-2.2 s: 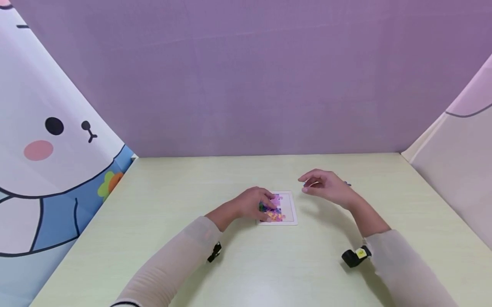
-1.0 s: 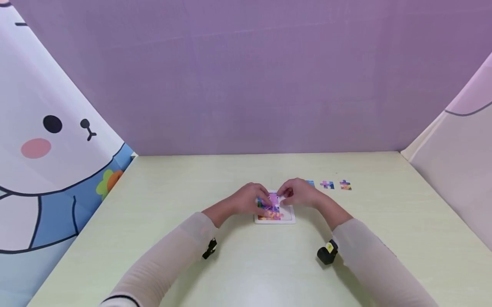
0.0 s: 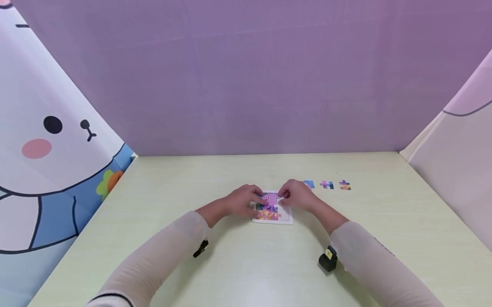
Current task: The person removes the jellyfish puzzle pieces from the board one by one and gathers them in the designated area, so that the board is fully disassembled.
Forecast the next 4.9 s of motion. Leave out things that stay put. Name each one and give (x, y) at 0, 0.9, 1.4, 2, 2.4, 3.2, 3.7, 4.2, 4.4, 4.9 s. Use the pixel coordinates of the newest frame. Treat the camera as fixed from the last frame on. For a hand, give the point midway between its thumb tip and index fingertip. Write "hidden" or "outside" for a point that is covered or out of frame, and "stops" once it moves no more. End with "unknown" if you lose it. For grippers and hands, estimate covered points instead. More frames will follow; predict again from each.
pink jellyfish face puzzle piece: (271, 197) (272, 195) (275, 193) (284, 197) (291, 200) (309, 198) (313, 200) stops
right hand: (278, 200) (276, 195) (278, 193) (287, 197) (294, 199) (314, 198) stops

